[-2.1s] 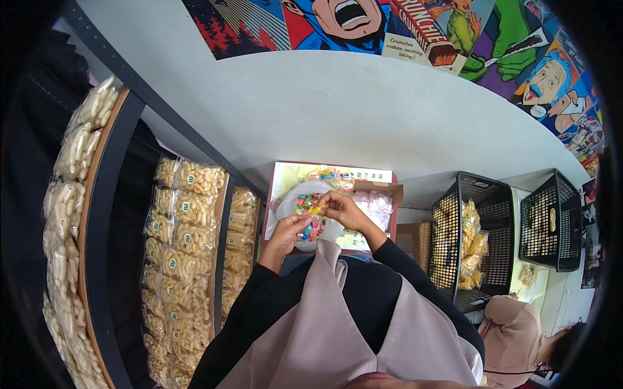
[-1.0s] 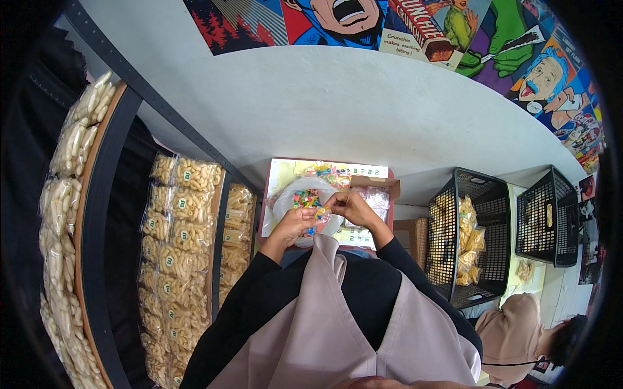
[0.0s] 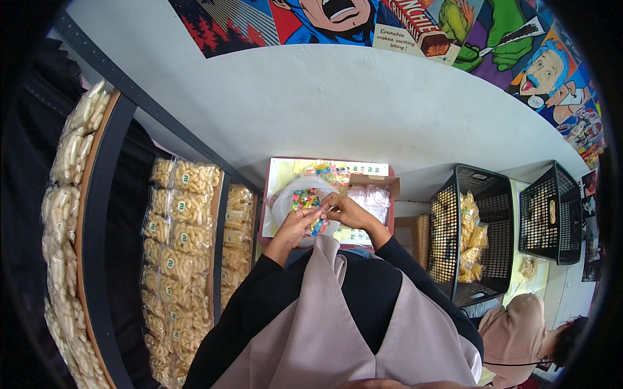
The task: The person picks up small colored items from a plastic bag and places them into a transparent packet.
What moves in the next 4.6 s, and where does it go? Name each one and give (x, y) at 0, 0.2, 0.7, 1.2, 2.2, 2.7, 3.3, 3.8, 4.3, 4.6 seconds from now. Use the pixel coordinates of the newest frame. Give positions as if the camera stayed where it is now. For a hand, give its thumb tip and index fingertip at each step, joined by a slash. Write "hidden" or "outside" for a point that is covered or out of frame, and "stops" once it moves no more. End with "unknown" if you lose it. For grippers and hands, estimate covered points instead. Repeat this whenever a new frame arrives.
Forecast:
clear packet of multicolored candies: (317, 224) (318, 224) (318, 220) (320, 225) (338, 172) (336, 173) hidden hidden hidden hidden
small clear zip packet: hidden hidden hidden hidden hidden (355, 190) (356, 225) (364, 246) (362, 284) (392, 274)
left hand: (319, 212)/(324, 212) (318, 214)/(322, 214) (316, 210)/(319, 210) (319, 220)/(318, 221) (301, 211)/(299, 201) (298, 226)/(299, 221) (305, 243)/(307, 238) (306, 252)/(310, 248) (309, 286)/(312, 282) (327, 262)/(330, 258)
right hand: (324, 215)/(322, 212) (322, 217)/(320, 215) (329, 211)/(329, 202) (328, 219)/(330, 217) (345, 177)/(341, 173) (361, 196)/(358, 191) (364, 230)/(362, 227) (366, 254)/(365, 247) (364, 294)/(363, 288) (395, 280)/(395, 274)

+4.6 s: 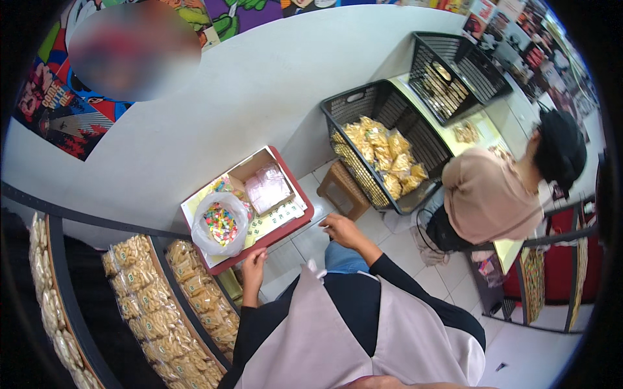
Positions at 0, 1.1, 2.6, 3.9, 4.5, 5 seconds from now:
small clear zip packet: (320, 226) (319, 180) (280, 212) (279, 210) (289, 187) (283, 191)
left hand: (263, 253)/(264, 248) (231, 226)/(228, 223) (280, 210)/(278, 210) (233, 217)/(229, 209) (235, 222)/(233, 218) (226, 216)/(226, 211)
right hand: (327, 229)/(323, 224) (324, 183)/(320, 180) (284, 214)/(281, 210) (278, 212)/(280, 208) (293, 194)/(287, 191) (283, 187)/(288, 183)

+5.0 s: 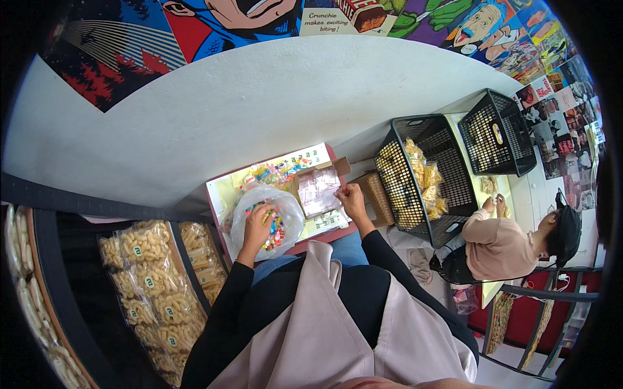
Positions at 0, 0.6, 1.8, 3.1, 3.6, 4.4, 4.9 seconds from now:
white plastic bag of colored candies: (269, 223) (269, 223) (269, 223) (265, 224) (263, 234) (263, 241) (262, 244)
small clear zip packet: (334, 197) (305, 213) (299, 221) (243, 226) (226, 239) (237, 250) (235, 249)
left hand: (273, 215)/(273, 208) (302, 216)/(299, 216) (296, 220)/(293, 221) (247, 226)/(242, 225) (229, 242)/(226, 241) (238, 255)/(235, 251) (238, 250)/(235, 247)
right hand: (335, 194)/(341, 191) (308, 208)/(307, 209) (304, 221)/(305, 219) (288, 228)/(285, 218) (307, 228)/(298, 227) (282, 221)/(273, 204) (287, 228)/(276, 227)

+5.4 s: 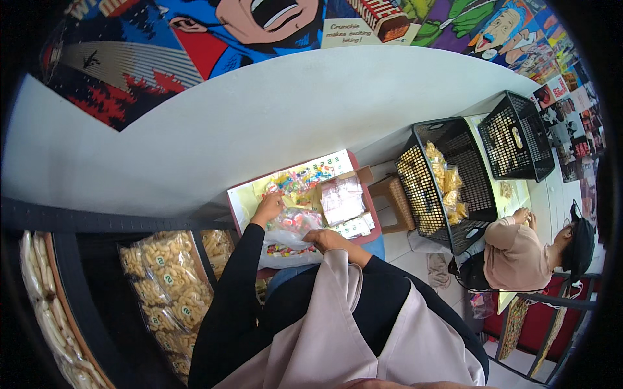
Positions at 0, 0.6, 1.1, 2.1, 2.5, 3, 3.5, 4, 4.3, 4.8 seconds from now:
small clear zip packet: (281, 197) (288, 203) (270, 192) (275, 224) (268, 217) (270, 221) (279, 235) (288, 239) (295, 248) (294, 263)
pinch of small colored candies: hidden hidden hidden hidden hidden hidden (298, 223) (292, 236) hidden hidden
left hand: (282, 204)/(280, 203) (290, 206)/(289, 203) (271, 193)/(270, 191) (277, 228)/(273, 226) (274, 216)/(272, 215) (269, 216)/(273, 216) (280, 231)/(279, 231) (293, 244)/(293, 241) (295, 252)/(297, 250) (297, 266)/(295, 265)
right hand: (317, 244)/(306, 240) (318, 245)/(309, 242) (312, 232)/(304, 227) (306, 228)/(301, 217) (296, 230)/(284, 220) (294, 230)/(286, 222) (298, 227)/(297, 222) (302, 239)/(297, 236) (303, 244)/(302, 240) (303, 239)/(296, 229)

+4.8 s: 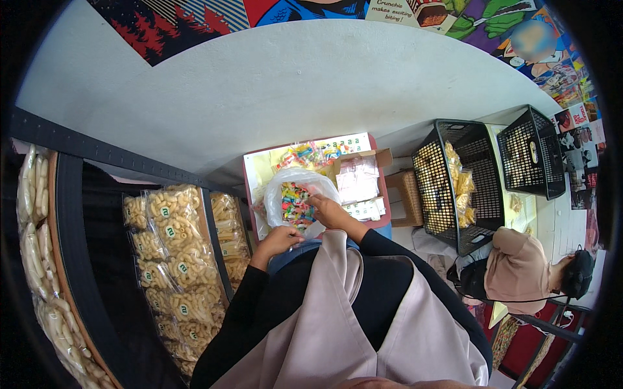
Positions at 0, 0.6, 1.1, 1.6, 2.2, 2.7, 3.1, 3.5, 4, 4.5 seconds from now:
small clear zip packet: (300, 236) (301, 238) (301, 237) (295, 219) (291, 208) (297, 209) (304, 206) (306, 203) (301, 219) (282, 206)
pinch of small colored candies: hidden hidden hidden hidden (302, 204) (315, 198) (307, 199) (308, 197) hidden hidden
left hand: (303, 240)/(301, 238) (303, 241)/(301, 240) (303, 240)/(301, 240) (295, 220)/(296, 221) (285, 206)/(289, 206) (292, 211)/(290, 209) (303, 210)/(301, 208) (307, 201)/(309, 203) (304, 215)/(307, 219) (282, 200)/(276, 199)
right hand: (313, 214)/(308, 202) (319, 215)/(313, 209) (318, 216)/(311, 209) (308, 209)/(304, 203) (308, 213)/(305, 207) (318, 205)/(317, 198) (313, 203)/(311, 197) (314, 197)/(312, 192) (313, 219)/(308, 216) (310, 197)/(308, 188)

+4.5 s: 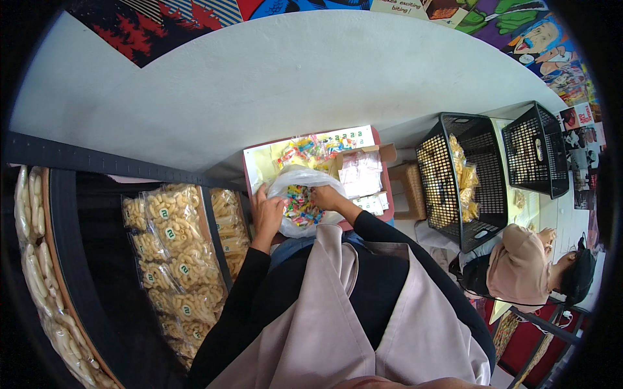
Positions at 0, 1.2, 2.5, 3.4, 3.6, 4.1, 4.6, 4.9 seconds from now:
small clear zip packet: (282, 203) (280, 201) (339, 256) (355, 343) (349, 363) (355, 368) (362, 330) (369, 309)
left hand: (282, 197)/(275, 195) (282, 195)/(276, 199) (335, 255)/(337, 247) (354, 350)/(351, 344) (350, 368)/(348, 363) (356, 370)/(351, 366) (360, 334)/(359, 328) (366, 311)/(364, 306)
right hand: (310, 192)/(308, 183) (314, 197)/(306, 198) (341, 262)/(337, 252) (358, 345)/(351, 343) (354, 363)/(350, 361) (356, 370)/(354, 366) (364, 332)/(362, 328) (372, 312)/(369, 307)

